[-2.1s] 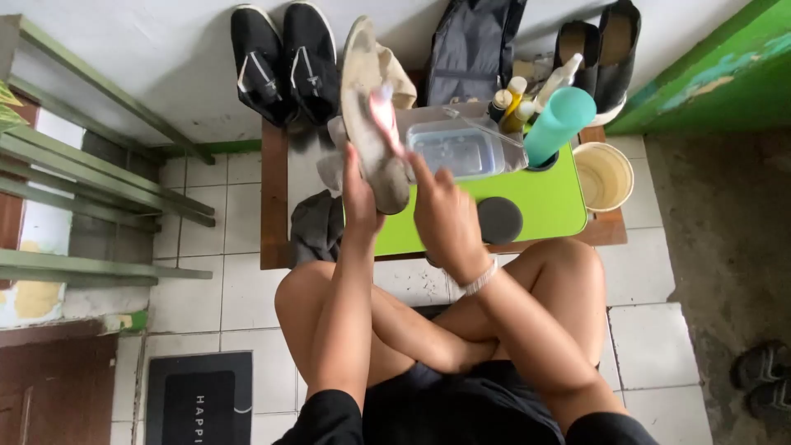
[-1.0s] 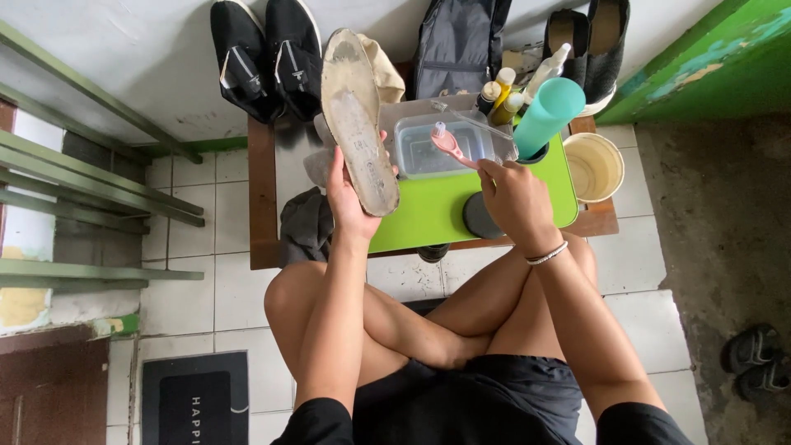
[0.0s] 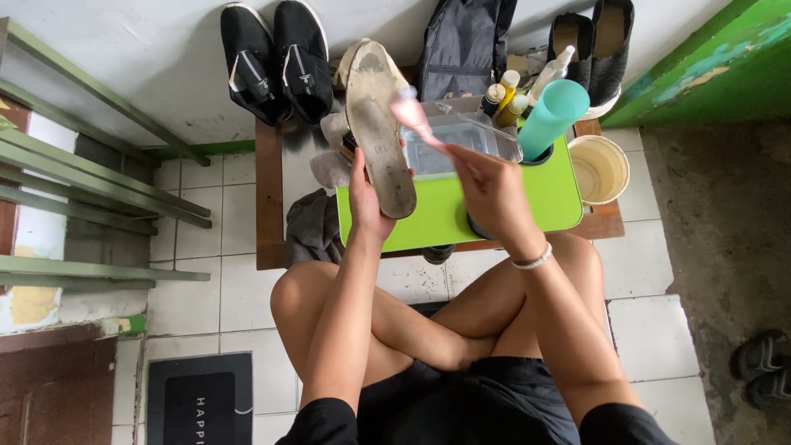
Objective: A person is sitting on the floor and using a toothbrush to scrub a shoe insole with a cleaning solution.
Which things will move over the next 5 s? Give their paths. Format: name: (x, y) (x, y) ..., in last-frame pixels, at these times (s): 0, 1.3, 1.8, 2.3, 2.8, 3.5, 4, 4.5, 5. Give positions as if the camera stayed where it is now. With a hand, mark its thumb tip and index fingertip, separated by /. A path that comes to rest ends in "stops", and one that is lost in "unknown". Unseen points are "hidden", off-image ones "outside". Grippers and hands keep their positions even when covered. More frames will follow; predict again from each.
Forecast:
worn beige shoe insole: (379, 130) (391, 127) (392, 128) (398, 134) (406, 134) (414, 158) (420, 171) (382, 186) (405, 135)
pink toothbrush: (429, 136) (409, 147) (412, 149) (403, 148) (407, 153) (451, 171) (476, 241) (451, 277) (445, 206)
left hand: (356, 146)/(383, 133) (367, 148)/(390, 148) (368, 151)/(391, 149) (373, 156)/(396, 155) (382, 155)/(402, 157) (385, 172)/(409, 176) (386, 194)/(415, 195) (349, 208)/(380, 205) (377, 167)/(403, 164)
right hand: (457, 162)/(444, 149) (441, 178)/(425, 162) (446, 178)/(430, 159) (441, 174)/(424, 163) (442, 177)/(426, 166) (480, 210)/(468, 189) (519, 284)/(496, 257) (504, 315)/(481, 290) (477, 247)/(463, 224)

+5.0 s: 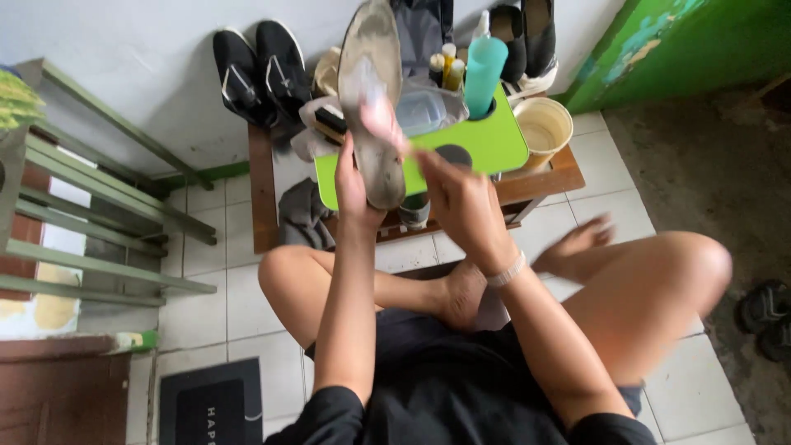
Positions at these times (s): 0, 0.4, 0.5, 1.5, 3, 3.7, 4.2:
worn beige shoe insole: (371, 103) (374, 95) (364, 75) (374, 77) (329, 57) (331, 77) (336, 83)
pink toothbrush: (395, 138) (389, 94) (392, 120) (380, 76) (370, 102) (362, 112) (372, 126)
left hand: (349, 128)/(371, 129) (355, 110)/(374, 113) (346, 91)/(364, 98) (356, 94)/(370, 95) (315, 75)/(340, 78) (319, 95)/(338, 92) (322, 99)/(342, 102)
right hand: (423, 170)/(412, 154) (415, 133)/(403, 118) (415, 149)/(402, 133) (404, 97)/(389, 83) (396, 128)/(380, 113) (386, 136)/(371, 122) (407, 154)/(391, 139)

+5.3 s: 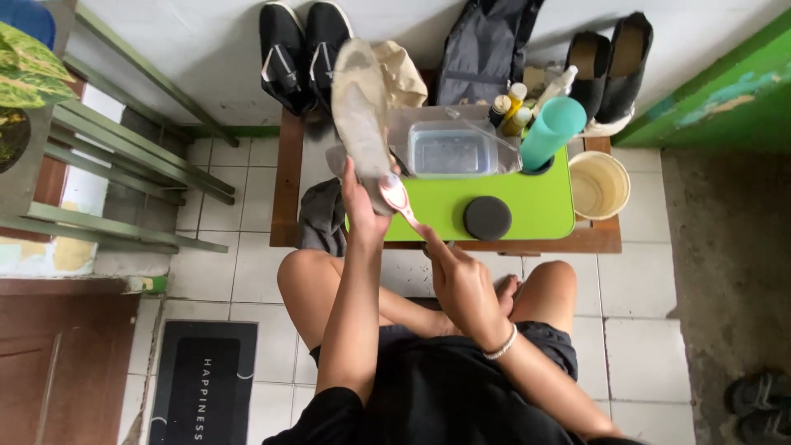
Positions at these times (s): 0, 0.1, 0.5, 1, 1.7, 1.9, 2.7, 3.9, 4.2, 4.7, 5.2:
worn beige shoe insole: (362, 126) (380, 138) (390, 134) (370, 134) (377, 163) (384, 169) (406, 175) (406, 175) (404, 171) (404, 163) (400, 169)
pink toothbrush: (407, 213) (416, 203) (414, 176) (400, 191) (463, 160) (465, 163) (420, 191) (439, 179) (442, 171) (440, 177) (436, 195)
left hand: (345, 151)/(368, 144) (365, 160)/(384, 151) (369, 164)/(392, 153) (361, 159)/(388, 144) (354, 181)/(378, 162) (362, 185)/(386, 167) (384, 193)/(406, 188) (383, 190)/(407, 184) (384, 187)/(408, 187) (384, 183)/(407, 180) (376, 186)/(404, 186)
right hand: (435, 253)/(420, 229) (437, 237)/(427, 217) (441, 216)/(426, 191) (431, 224)/(415, 209) (479, 179)/(476, 173) (483, 181)/(478, 174) (462, 208)/(446, 190) (467, 211)/(456, 196) (466, 203)/(456, 187) (458, 209)/(446, 197) (457, 230)/(446, 209)

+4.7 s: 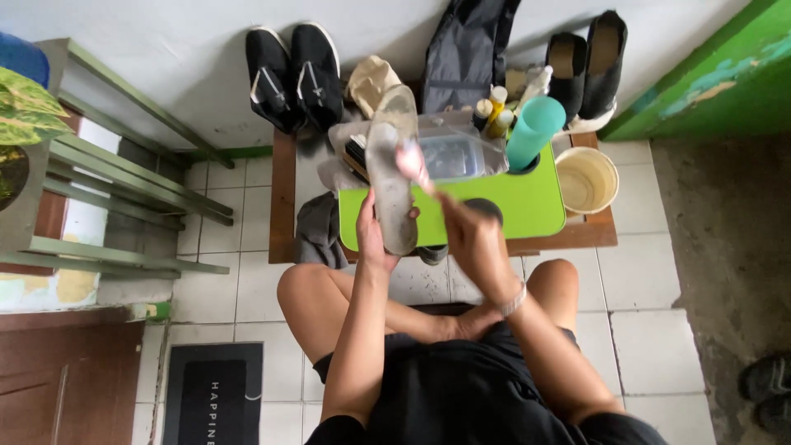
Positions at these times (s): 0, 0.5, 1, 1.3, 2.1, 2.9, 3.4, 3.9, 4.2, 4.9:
worn beige shoe insole: (391, 169) (387, 175) (386, 160) (392, 158) (404, 159) (438, 128) (440, 152) (433, 164) (426, 174) (421, 224)
pink toothbrush: (424, 179) (421, 197) (419, 172) (420, 169) (415, 192) (455, 164) (445, 175) (447, 213) (441, 225) (439, 307)
left hand: (372, 190)/(395, 185) (364, 194)/(392, 191) (367, 184)/(393, 185) (369, 181)/(390, 183) (380, 172)/(400, 174) (412, 144)/(434, 146) (413, 166)/(429, 170) (409, 178)/(431, 182) (403, 188)/(426, 190) (393, 244)/(423, 242)
right hand: (443, 209)/(432, 198) (444, 229)/(432, 210) (446, 210)/(432, 190) (442, 213)/(432, 195) (444, 225)/(429, 203) (483, 205)/(470, 177) (469, 216)/(456, 188) (474, 251)/(461, 226) (468, 261)/(456, 238) (468, 347)/(456, 323)

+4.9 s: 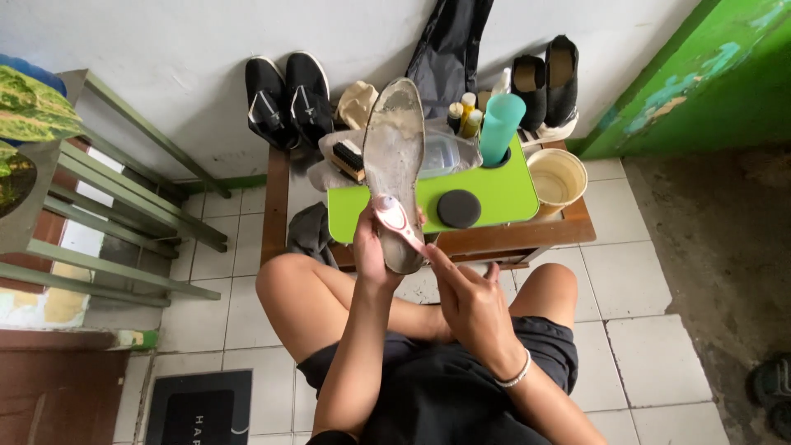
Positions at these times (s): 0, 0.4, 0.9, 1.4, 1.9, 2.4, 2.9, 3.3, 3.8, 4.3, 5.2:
worn beige shoe insole: (394, 176) (390, 208) (374, 227) (413, 229) (446, 90) (410, 23) outside outside (429, 7) (425, 72) (431, 98)
pink toothbrush: (409, 235) (413, 282) (410, 313) (449, 313) (473, 155) (443, 61) (435, 38) (443, 24) (445, 38) (439, 84) (443, 102)
left hand: (369, 194)/(397, 194) (365, 243)/(396, 227) (348, 273)/(386, 259) (383, 271)/(423, 254) (413, 124)/(449, 112) (389, 53)/(415, 37) (385, 24)/(416, 9) (402, 22)/(431, 13) (403, 27)/(432, 25) (403, 90)/(423, 83) (408, 113)/(431, 116)
right hand: (438, 271)/(425, 248) (450, 326)/(436, 296) (453, 349)/(435, 323) (496, 353)/(477, 323) (511, 198)/(499, 164) (481, 92)/(461, 63) (469, 63)/(454, 34) (473, 51)/(462, 24) (473, 67)/(463, 37) (462, 115)/(454, 87) (468, 137)/(454, 108)

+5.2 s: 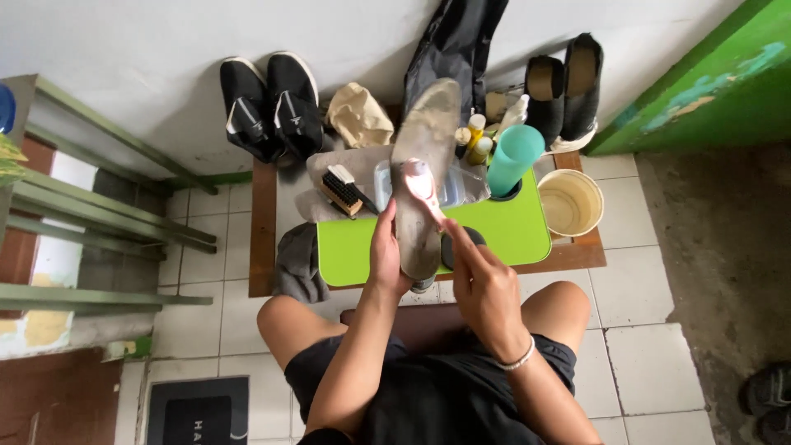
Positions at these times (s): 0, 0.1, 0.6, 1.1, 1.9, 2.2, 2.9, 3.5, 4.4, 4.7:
worn beige shoe insole: (419, 178) (408, 172) (387, 181) (397, 183) (372, 164) (359, 153) (360, 166) (350, 164) (336, 151) (341, 153)
pink toothbrush: (431, 205) (423, 233) (404, 256) (409, 250) (410, 237) (395, 256) (383, 257) (367, 222) (385, 216) (390, 211)
left hand: (390, 199)/(419, 197) (382, 192)/(414, 193) (365, 200)/(388, 203) (373, 203)/(393, 204) (351, 192)/(377, 185) (340, 176)/(364, 175) (343, 187)/(360, 184) (331, 191)/(358, 187) (321, 177)/(344, 156) (324, 186)/(344, 159)
right hand: (462, 251)/(445, 217) (450, 277)/(433, 243) (435, 297)/(415, 269) (439, 290)/(421, 263) (440, 280)/(422, 247) (430, 299)/(403, 266) (417, 293)/(395, 270) (401, 256)/(384, 234) (416, 258)/(394, 227) (421, 254)/(400, 223)

